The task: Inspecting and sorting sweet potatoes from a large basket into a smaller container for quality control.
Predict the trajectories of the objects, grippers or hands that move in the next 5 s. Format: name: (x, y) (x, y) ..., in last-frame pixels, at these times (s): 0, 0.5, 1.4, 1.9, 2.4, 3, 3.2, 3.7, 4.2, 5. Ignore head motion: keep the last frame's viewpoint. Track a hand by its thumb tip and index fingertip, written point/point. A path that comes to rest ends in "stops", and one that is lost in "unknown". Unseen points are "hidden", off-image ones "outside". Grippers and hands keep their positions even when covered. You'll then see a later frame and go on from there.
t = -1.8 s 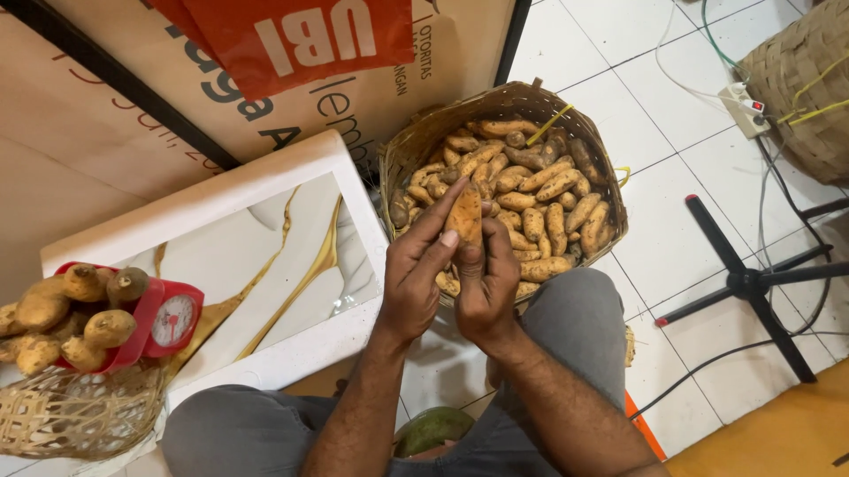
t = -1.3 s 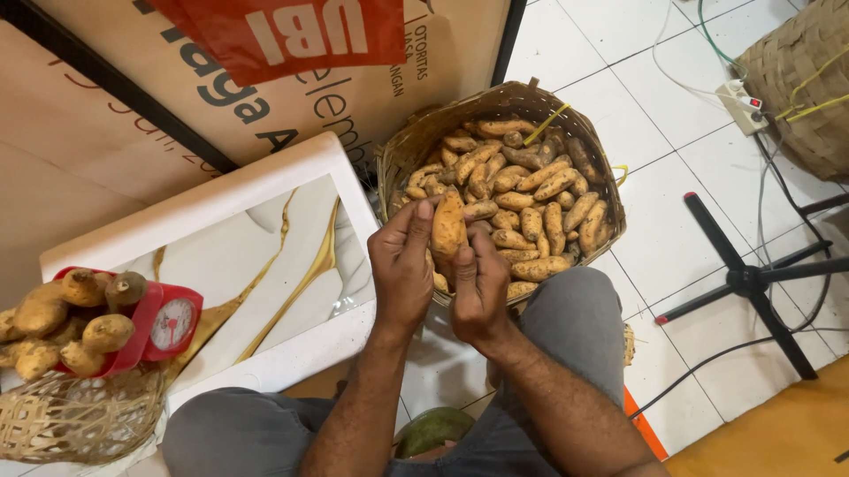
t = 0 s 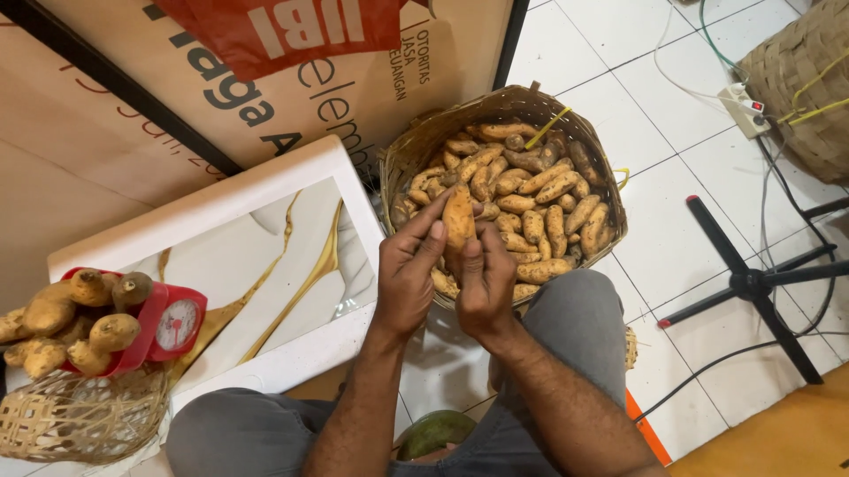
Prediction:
tapered orange sweet potato: (458, 225) (436, 234) (454, 241) (434, 225) (443, 215) (436, 236) (443, 231) (463, 245) (471, 224) (438, 242)
left hand: (434, 224)/(447, 188) (414, 200)/(443, 205) (468, 228)/(474, 235) (416, 214)/(450, 196) (458, 249)/(435, 173) (400, 192)/(425, 199) (399, 201)/(402, 204) (415, 232)/(430, 219) (443, 247)/(454, 218) (412, 215)/(447, 215)
right hand: (479, 238)/(447, 247) (446, 242)/(433, 290) (504, 218)/(445, 252) (450, 242)/(439, 273) (472, 231)/(447, 258) (435, 245)/(439, 266) (437, 243)/(469, 222) (464, 243)/(512, 228) (464, 229)/(490, 185) (453, 243)/(460, 194)

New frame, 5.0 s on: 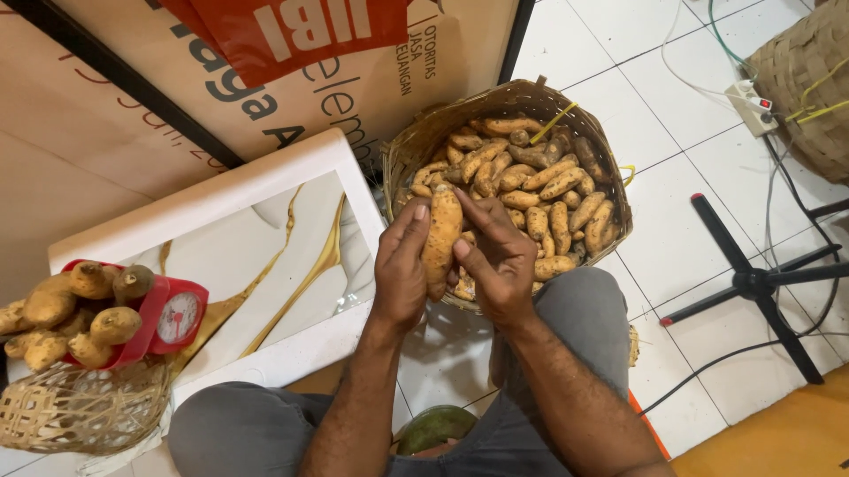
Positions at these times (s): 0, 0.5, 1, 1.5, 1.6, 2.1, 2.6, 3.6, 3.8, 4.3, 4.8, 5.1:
tapered orange sweet potato: (442, 238) (439, 232) (444, 232) (462, 234) (462, 232) (461, 233) (462, 239) (460, 237) (469, 246) (462, 243) (464, 255) (454, 249)
left hand: (416, 211)/(451, 211) (413, 211)/(455, 202) (424, 217)/(456, 198) (463, 236)/(470, 185) (464, 239)/(466, 186) (455, 227)/(468, 196) (460, 223)/(471, 181) (449, 221)/(458, 183) (457, 230)/(467, 186) (451, 227)/(461, 191) (459, 232)/(464, 184) (450, 231)/(444, 178)
right hand: (457, 240)/(464, 190) (449, 240)/(459, 229) (454, 232)/(464, 218) (474, 220)/(485, 202) (473, 220)/(483, 198) (471, 218)/(479, 208) (484, 217)/(483, 198) (447, 244)/(471, 190) (471, 225)/(482, 199) (456, 235)/(471, 191) (483, 215)/(479, 196) (455, 233)/(465, 190)

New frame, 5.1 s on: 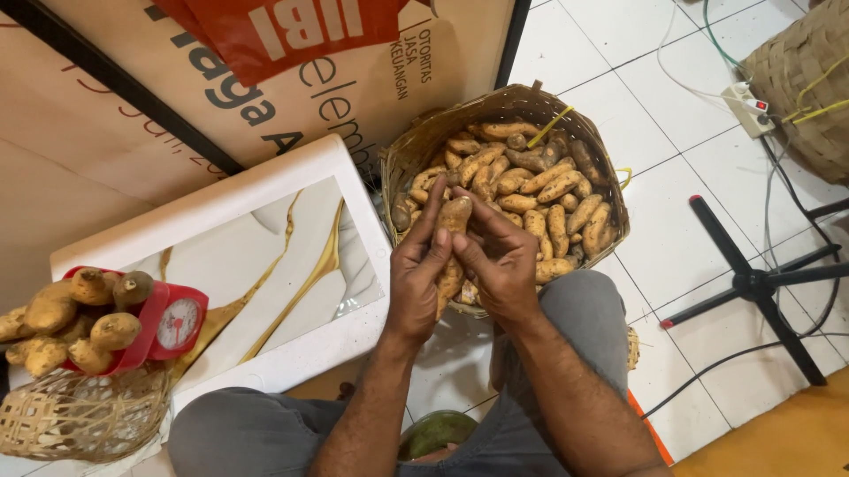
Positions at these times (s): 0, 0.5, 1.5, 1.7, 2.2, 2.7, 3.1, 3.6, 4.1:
tapered orange sweet potato: (451, 252) (461, 260) (453, 259) (451, 256) (463, 257) (449, 244) (466, 255) (453, 244) (468, 249)
left hand: (447, 234)/(440, 181) (447, 232)/(440, 181) (440, 228)/(473, 244) (441, 227)/(463, 247) (457, 238)/(481, 228) (421, 228)/(458, 228) (458, 235)/(482, 225) (443, 231)/(467, 217) (463, 243)/(480, 231)
right hand: (452, 236)/(462, 193) (487, 220)/(478, 205) (473, 217)/(459, 193) (446, 248)/(455, 194) (498, 202)/(465, 197) (437, 252)/(460, 181) (493, 208)/(472, 192) (455, 236)/(458, 180) (498, 204)/(474, 201)

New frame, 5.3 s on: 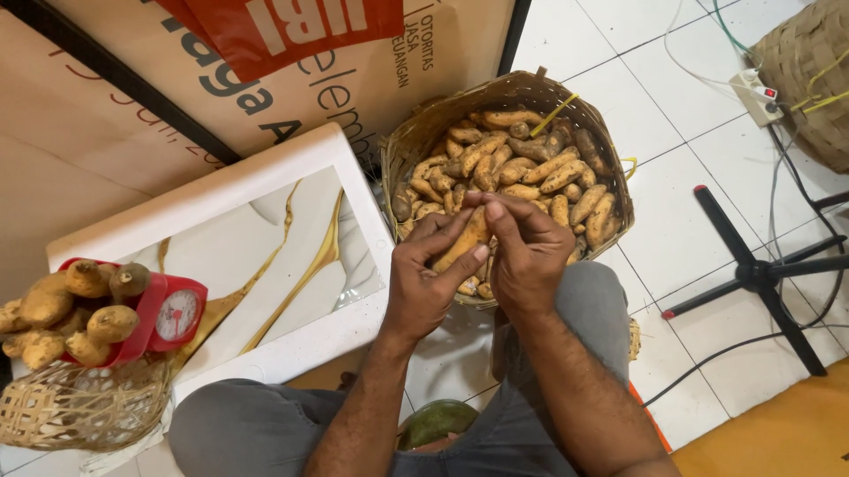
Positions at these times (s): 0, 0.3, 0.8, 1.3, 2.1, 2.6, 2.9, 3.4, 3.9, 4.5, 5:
tapered orange sweet potato: (466, 240) (460, 237) (470, 242) (463, 236) (446, 224) (441, 222) (439, 221) (437, 223) (436, 224) (429, 216) (433, 215)
left hand: (485, 254)/(470, 212) (492, 253)/(465, 203) (484, 257)/(477, 200) (474, 238)/(460, 182) (456, 229)/(462, 198) (444, 219)/(461, 202) stops
right hand: (489, 208)/(487, 196) (480, 211)/(481, 188) (489, 201)/(485, 189) (474, 213)/(482, 210) (456, 234)/(474, 232) (458, 228)/(470, 233) (458, 229)/(468, 229) (454, 228)/(463, 232) (454, 237)/(463, 241) (457, 226)/(460, 229) (458, 231)/(460, 234)

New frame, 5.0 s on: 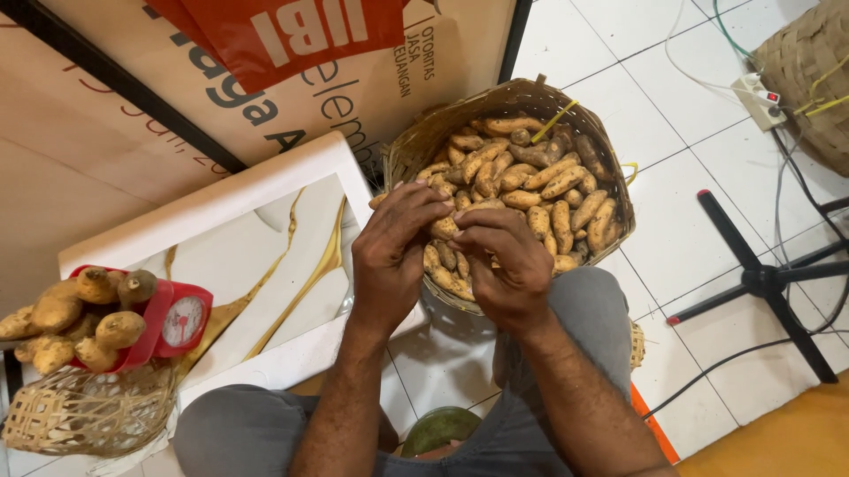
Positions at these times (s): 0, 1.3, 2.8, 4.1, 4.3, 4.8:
tapered orange sweet potato: (430, 220) (438, 226) (433, 225) (435, 264) stops
left hand: (437, 220)/(451, 207) (437, 226)/(452, 211) (441, 224)/(457, 211) (442, 269)/(459, 251) (444, 270)/(453, 273) (446, 270)/(451, 276)
right hand: (455, 235)/(457, 238) (458, 233)/(461, 235) (464, 232)/(459, 241) (457, 256)/(456, 259) stops

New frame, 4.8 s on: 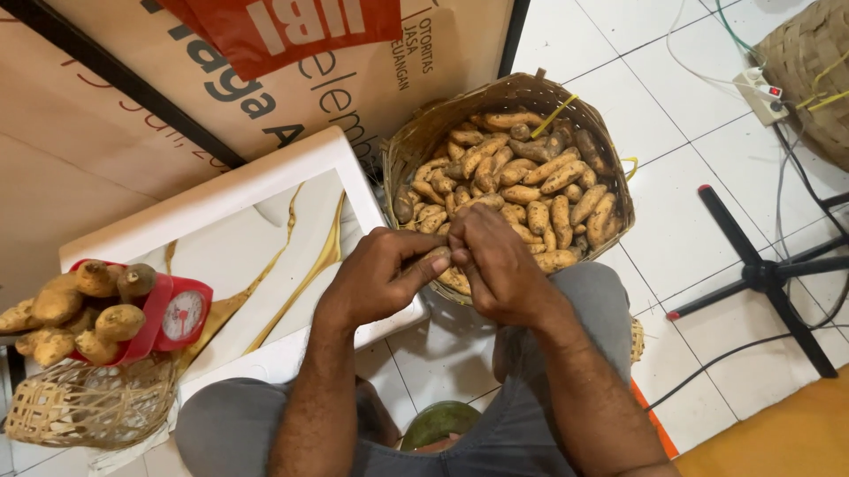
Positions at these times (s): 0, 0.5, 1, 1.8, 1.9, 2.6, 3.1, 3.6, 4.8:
tapered orange sweet potato: (432, 256) (432, 250) (434, 248) (435, 249) (435, 248) (435, 233) (419, 228) (444, 211) (448, 223)
left hand: (442, 262)/(448, 269) (442, 238)/(465, 236) (444, 243)/(457, 226) (451, 254)/(456, 241) (450, 254)/(456, 244) (431, 210)/(458, 236) (390, 189)/(425, 203) (432, 191)/(419, 152) (414, 192)/(410, 165)
right hand: (452, 247)/(452, 252) (452, 243)/(450, 242) (455, 239)/(454, 244) (459, 231)/(459, 248) (458, 232)/(458, 249) (432, 244)/(445, 202) (417, 249)/(421, 205) (436, 242)/(447, 199) (422, 242)/(451, 193)

